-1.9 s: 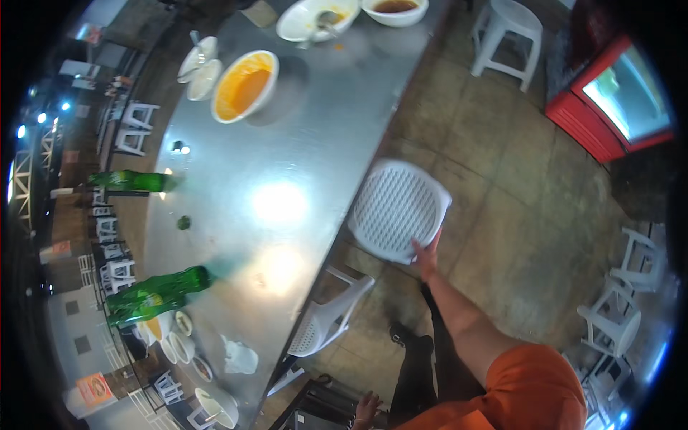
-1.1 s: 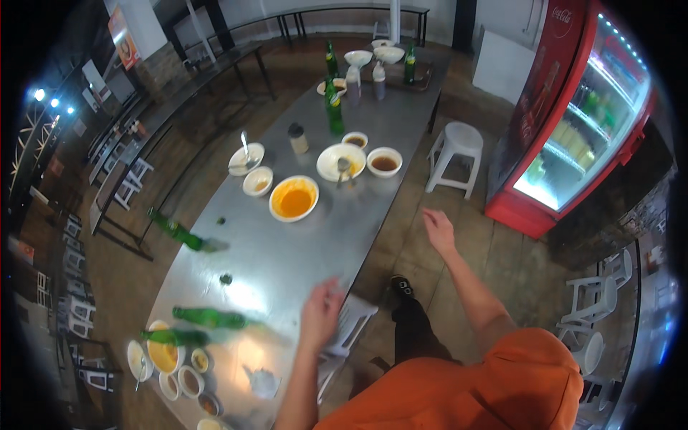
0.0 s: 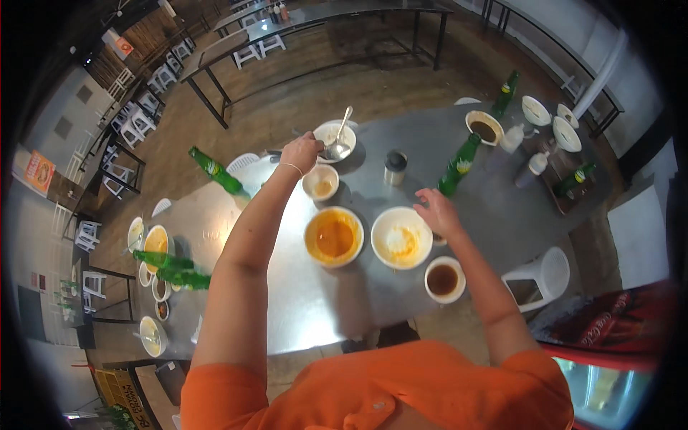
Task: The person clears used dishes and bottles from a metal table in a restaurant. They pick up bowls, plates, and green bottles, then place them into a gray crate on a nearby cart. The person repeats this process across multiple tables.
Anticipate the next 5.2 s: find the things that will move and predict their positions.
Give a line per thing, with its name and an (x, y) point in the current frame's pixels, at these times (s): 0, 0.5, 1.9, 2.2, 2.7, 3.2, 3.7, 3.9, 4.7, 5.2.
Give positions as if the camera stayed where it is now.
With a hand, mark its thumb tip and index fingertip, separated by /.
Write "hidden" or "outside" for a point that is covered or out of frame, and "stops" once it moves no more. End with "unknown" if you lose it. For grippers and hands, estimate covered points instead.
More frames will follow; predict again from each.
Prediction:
bunch of metal spoons and forks: (326, 150) (328, 157) (266, 266) (267, 326) (147, 347) (159, 327) (162, 336) (144, 342) (126, 330) (156, 338)
white bowl with rice scraps: (334, 141) (334, 141) (401, 226) (398, 241) stops
white bowl with yellow smears: (135, 233) (135, 233) (135, 233) (135, 233) (135, 233) (135, 233) (135, 233) (151, 226) (153, 320) (163, 325)
left hand: (314, 152)/(318, 151) (320, 151)/(319, 150) (275, 274)/(277, 277) (280, 340)/(283, 340) (152, 357)/(151, 354) (163, 336)/(164, 336) (163, 348)/(164, 346) (148, 358)/(149, 357) (123, 326)/(125, 325) (157, 342)/(155, 339)
right hand: (418, 204)/(419, 192) (351, 188)/(347, 186) (423, 225)/(431, 217) (390, 264)/(386, 248) (211, 355)/(198, 351) (171, 350)/(172, 343) (139, 228)/(142, 224) (156, 216)/(158, 216) (150, 304)/(150, 299) (163, 315)/(167, 311)

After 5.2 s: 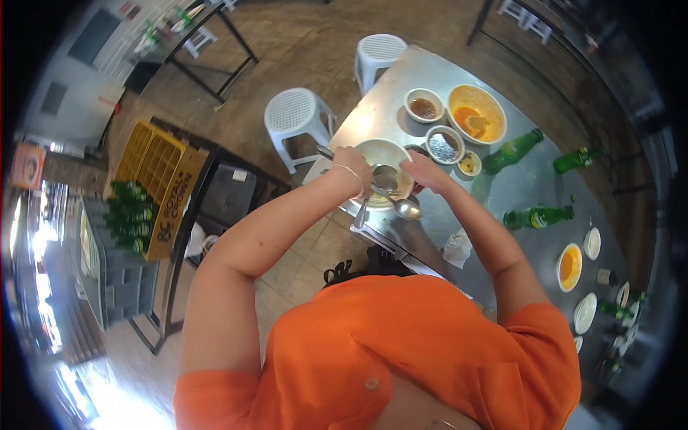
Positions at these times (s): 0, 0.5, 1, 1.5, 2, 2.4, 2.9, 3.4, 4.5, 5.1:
bunch of metal spoons and forks: (376, 183) (344, 170) (239, 309) (207, 368) (198, 385) (184, 313) hidden hidden hidden hidden
white bowl with yellow smears: (382, 170) (392, 168) (254, 181) (76, 270) (109, 287) (99, 297) (99, 297) hidden hidden hidden
white bowl with yellow sauce residue: (380, 201) (380, 201) (259, 208) (85, 294) (113, 288) hidden hidden hidden hidden hidden
left hand: (362, 185)/(354, 175) (331, 196)/(325, 199) (249, 318)/(252, 320) (214, 370)/(219, 372) (199, 384)/(204, 384) (188, 322)/(192, 321) (176, 291)/(182, 289) (232, 303)/(236, 301) (529, 389)/(531, 387) (589, 375)/(589, 370)
right hand: (402, 164)/(400, 161) (410, 168)/(405, 171) (290, 181)/(288, 167) (82, 262)/(85, 254) (111, 274)/(119, 269) (80, 274)/(80, 252) (265, 379)/(295, 378) (345, 414)/(345, 415) (398, 413)/(393, 413) (546, 410)/(544, 408)

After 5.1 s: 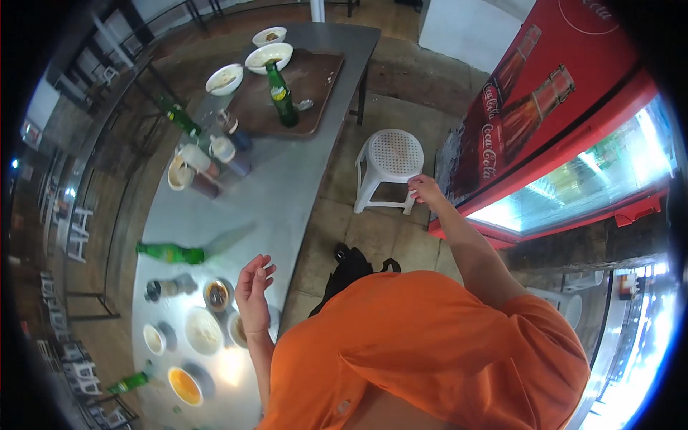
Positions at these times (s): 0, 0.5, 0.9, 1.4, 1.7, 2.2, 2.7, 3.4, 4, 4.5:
white bowl with meat scrap: (269, 37) (269, 37) (269, 37) (269, 37) (267, 42) (252, 47) (234, 47) (219, 89) (215, 98) (202, 60)
white bowl with brown sauce and rice: (225, 80) (225, 80) (225, 80) (225, 80) (225, 80) (225, 80) (225, 80) (225, 80) (232, 97) (227, 55)
metal spoon: hidden (249, 65) (249, 65) (260, 76) (245, 55) (250, 63) (221, 88) (209, 112) (225, 122) (212, 90)
metal fork: hidden (216, 86) (216, 86) (216, 86) (216, 86) (216, 86) (216, 89) (197, 103) (226, 122) (214, 91)
metal spoon and fork pair: (301, 105) (301, 105) (301, 105) (301, 105) (301, 105) (301, 105) (301, 105) (301, 105) (293, 107) (297, 57)
left hand: (260, 268)/(261, 258) (198, 179)/(201, 176) (203, 75)/(203, 72) (253, 78)/(252, 82) (241, 65)/(239, 65) (246, 71)/(245, 70) (212, 96)/(213, 99) (210, 100)/(213, 110) (217, 112)/(218, 114) (203, 74)/(207, 81)
right hand: (409, 184)/(410, 185) (433, 207)/(434, 208) (415, 117)/(415, 116) (283, 44)/(287, 46) (277, 46)/(274, 47) (262, 44)/(249, 39) (247, 38)/(239, 34) (221, 80)/(219, 78) (297, 113)/(295, 114) (282, 58)/(285, 60)

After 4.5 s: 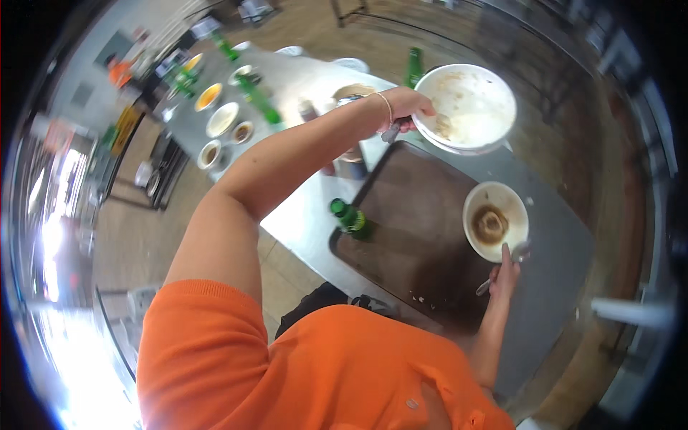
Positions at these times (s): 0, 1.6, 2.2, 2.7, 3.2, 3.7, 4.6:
white bowl with meat scrap: (466, 106) (142, 258) (100, 218) (75, 188) (82, 174) (87, 176) (87, 176)
white bowl with brown sauce and rice: (469, 147) (153, 248) (107, 211) (80, 182) (84, 175) (96, 173) hidden
large white bowl with bone and broth: (496, 221) (155, 154) (124, 143) (88, 143) (93, 150) stops
metal spoon: (393, 129) hidden (109, 231) (80, 206) (85, 187) (90, 172) (118, 176)
metal fork: (391, 132) hidden hidden (79, 202) (84, 185) (88, 171) (117, 175)
metal spoon and fork pair: (503, 269) (163, 134) (132, 137) (96, 134) (96, 140) (90, 142) (119, 175)
left hand: (435, 112)/(428, 120) (149, 267)/(152, 268) (104, 225)/(106, 226) (77, 195)/(79, 197) (82, 177)/(83, 177) (88, 175)/(88, 175) (118, 179)/(118, 183)
right hand: (505, 246)/(505, 251) (161, 147)/(162, 149) (128, 139)/(129, 139) (94, 135)/(94, 135) (95, 143)/(95, 144) (89, 145)/(90, 145) (130, 154)/(133, 156)

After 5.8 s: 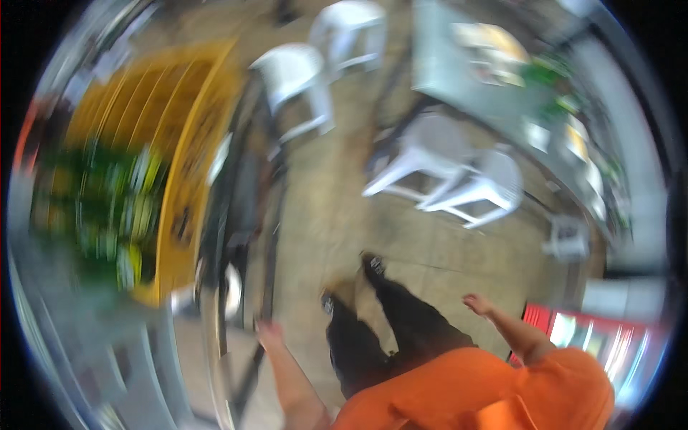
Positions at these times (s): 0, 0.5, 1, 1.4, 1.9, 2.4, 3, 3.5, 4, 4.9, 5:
green glass bottle: (552, 97) (552, 97) (552, 97) (552, 97) (552, 97) (552, 97) (552, 97) (552, 97) (552, 97) (561, 100) (571, 100)
green glass bottle: hidden (605, 161) (605, 161) (605, 161) (605, 161) (603, 160) (601, 159) (603, 162) (607, 171) (543, 107) (548, 115)
green glass bottle: hidden (619, 206) (619, 206) (619, 206) (619, 206) (613, 205) (606, 164) (606, 158) (607, 159) (609, 165) (606, 160)
left hand: (256, 321)/(261, 315) (381, 180)/(382, 178) (531, 146)/(526, 142) (578, 153)/(574, 152) (613, 156)/(612, 143) (612, 155)/(611, 148) (609, 149)/(608, 142) (613, 147)/(611, 142) (623, 140)/(619, 135) (565, 85)/(555, 78) (574, 87)/(561, 78)
right hand: (464, 301)/(463, 298) (488, 283)/(485, 282) (559, 232)/(556, 231) (600, 226)/(599, 224) (630, 181)/(632, 179) (623, 198)/(625, 203) (612, 148)/(611, 145) (613, 139)/(612, 137) unknown

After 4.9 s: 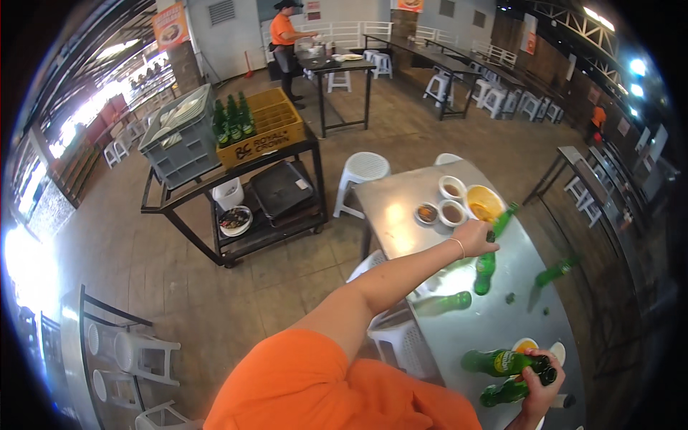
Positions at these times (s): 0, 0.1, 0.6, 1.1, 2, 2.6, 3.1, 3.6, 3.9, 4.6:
green glass bottle: (556, 272) (556, 272) (556, 272) (556, 272) (556, 272) (556, 272) (556, 272) (556, 272) (548, 270) (347, 91)
green glass bottle: (485, 269) (461, 246) (244, 149) (250, 100) (248, 94) hidden hidden hidden hidden hidden
green glass bottle: (502, 221) (502, 221) (502, 221) (502, 221) (502, 221) (502, 221) (502, 221) (502, 221) (496, 226) (279, 78)
green glass bottle: (451, 263) (419, 247) (251, 160) (253, 105) (255, 104) (258, 125) hidden hidden hidden hidden
green glass bottle: (507, 391) (489, 362) (330, 126) (280, 116) (265, 113) hidden hidden hidden hidden hidden
green glass bottle: (503, 363) (475, 326) (292, 101) (256, 97) (255, 73) hidden hidden hidden hidden hidden
left hand: (493, 248)/(484, 238) (461, 224)/(453, 215) (241, 139)/(234, 139) (251, 97)/(245, 94) (248, 76)/(246, 72) (266, 107)/(265, 104) (309, 108)/(311, 104) (496, 212)/(510, 193) (504, 227)/(507, 223) (287, 66)/(285, 62)
right hand: (525, 369)/(534, 354) (506, 335)/(515, 319) (302, 92)/(308, 87) (253, 95)/(255, 89) (252, 89)/(258, 92) (266, 94)/(265, 97) (370, 113)/(381, 106) (569, 252)/(586, 281) (572, 257)/(576, 265) (352, 77)/(354, 72)

